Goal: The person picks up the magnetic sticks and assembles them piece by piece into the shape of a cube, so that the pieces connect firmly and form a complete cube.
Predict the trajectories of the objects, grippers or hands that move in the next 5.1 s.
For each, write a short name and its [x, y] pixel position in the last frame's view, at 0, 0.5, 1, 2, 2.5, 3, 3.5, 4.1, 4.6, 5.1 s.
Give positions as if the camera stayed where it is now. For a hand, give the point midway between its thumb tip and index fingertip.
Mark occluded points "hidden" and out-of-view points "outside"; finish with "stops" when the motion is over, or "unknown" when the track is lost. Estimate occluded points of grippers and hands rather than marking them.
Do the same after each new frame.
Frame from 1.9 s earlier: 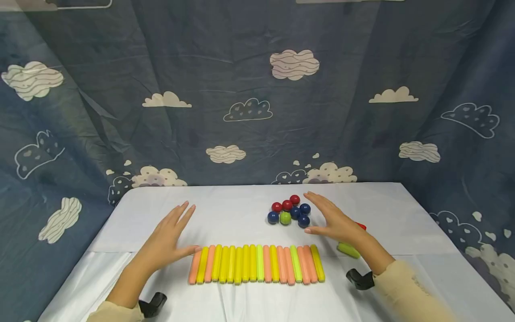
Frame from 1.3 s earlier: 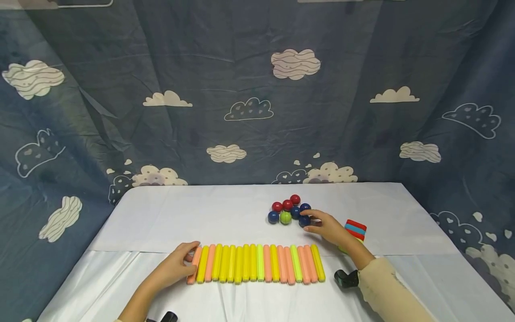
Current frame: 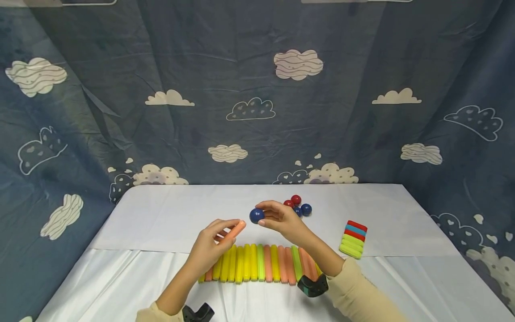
long pink magnetic stick: [232, 233] [238, 235] [228, 226] hidden hidden hidden hidden [226, 249] [221, 247] [222, 247]
blue magnetic ball: [257, 216] [253, 218] [236, 208] [223, 208] [229, 212] [237, 217] [236, 216] [224, 220] [219, 217] [219, 218]
long yellow magnetic stick: [319, 268] [319, 268] [319, 268] [320, 252] [293, 232] [264, 225] [264, 221] [252, 216] [247, 213] [247, 214]
left hand: [246, 228] [251, 225] [243, 211] [231, 208] [238, 212] [245, 216] [245, 216] [247, 216] [241, 214] [242, 214]
right hand: [265, 214] [262, 215] [286, 220] [324, 251] [295, 229] [267, 223] [273, 222] [282, 214] [291, 216] [292, 220]

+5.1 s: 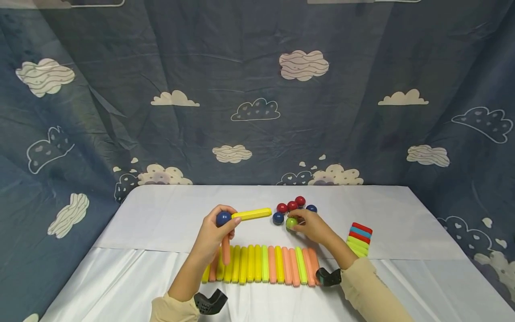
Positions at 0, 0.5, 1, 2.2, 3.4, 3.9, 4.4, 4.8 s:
long pink magnetic stick: [226, 248] [227, 248] [227, 248] [223, 246] [231, 243] [247, 243] [251, 236] [255, 228]
blue magnetic ball: [224, 218] [225, 219] [225, 220] [221, 218] [225, 218] [227, 221] [229, 222] [236, 230]
green magnetic ball: [292, 224] [283, 211] [280, 212] [276, 210] [278, 204] [273, 197] [260, 190] [251, 192]
long pink magnetic stick: [315, 265] [315, 265] [315, 265] [318, 264] [289, 224] [288, 213] [279, 201] [270, 200]
right hand: [296, 221] [290, 209] [292, 213] [317, 255] [292, 220] [291, 210] [282, 200] [274, 197]

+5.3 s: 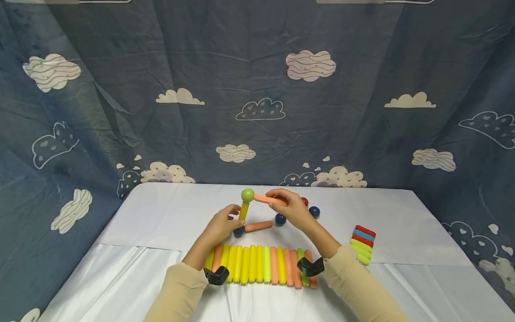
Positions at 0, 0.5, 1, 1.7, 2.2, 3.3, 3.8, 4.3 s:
green magnetic ball: [248, 195] [246, 194] [244, 193] [240, 189] [239, 188] [240, 197] stops
long pink magnetic stick: [270, 200] [270, 200] [267, 197] [263, 192] [259, 191] [259, 201] stops
blue magnetic ball: [280, 219] [280, 219] [281, 221] [285, 194] [279, 194] [276, 204] stops
left hand: [252, 212] [263, 193] [260, 191] [252, 187] [244, 193] [256, 210] [256, 227] [256, 225]
right hand: [275, 199] [276, 198] [285, 221] [292, 192] [285, 192] [285, 198] [289, 210] [288, 213]

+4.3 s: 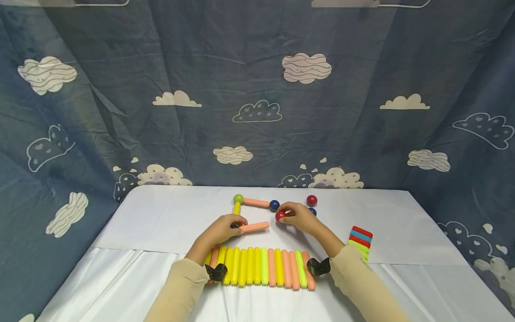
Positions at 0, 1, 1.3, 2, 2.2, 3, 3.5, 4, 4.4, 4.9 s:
red magnetic ball: [281, 216] [281, 233] stops
long pink magnetic stick: [308, 271] [308, 271] [308, 271] [309, 269] [310, 262] [294, 218] [283, 212] [281, 215] stops
right hand: [285, 214] [287, 231] [291, 232] [311, 265] [311, 257] [298, 213] [288, 204] stops

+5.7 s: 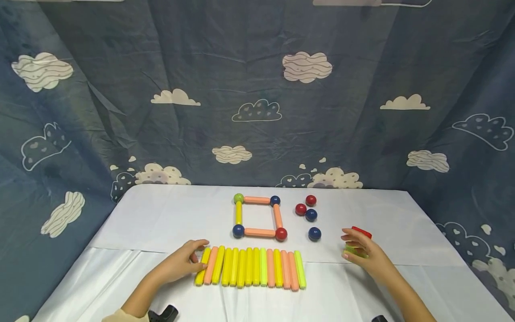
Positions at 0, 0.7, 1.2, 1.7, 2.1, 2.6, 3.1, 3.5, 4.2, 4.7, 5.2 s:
long yellow magnetic stick: [203, 267] [198, 256] [200, 226] [212, 214] [228, 208] [252, 204] [252, 207] [250, 208] [255, 208] stops
short lime green magnetic stick: [355, 256] [351, 258] [322, 231] [286, 218] [277, 220] [272, 220] stops
left hand: [219, 253] [211, 240] [207, 215] [218, 204] [232, 198] [254, 195] [257, 195] [263, 204] [262, 201] [256, 193] [250, 198]
right hand: [347, 239] [352, 256] [326, 228] [291, 215] [283, 217] [276, 220] [276, 220] [277, 219] [273, 214] [267, 207] [263, 206]

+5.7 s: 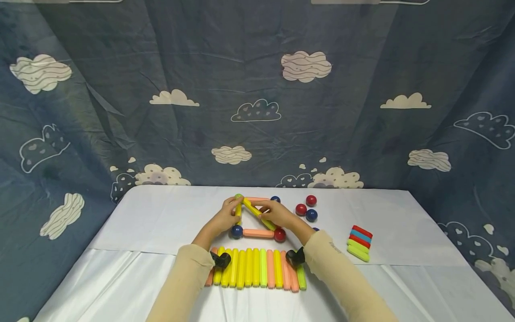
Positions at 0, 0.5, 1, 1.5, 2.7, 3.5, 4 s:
long pink magnetic stick: [212, 272] [212, 272] [212, 272] [212, 272] [208, 273] [231, 214] [238, 219]
blue magnetic ball: [315, 230] [315, 230] [315, 230] [315, 230] [317, 237] [307, 221] [287, 211]
left hand: [250, 206] [250, 208] [248, 209] [250, 220] [223, 260] [240, 206] [248, 208]
right hand: [263, 209] [262, 212] [265, 209] [281, 217] [320, 235] [311, 220] [292, 209]

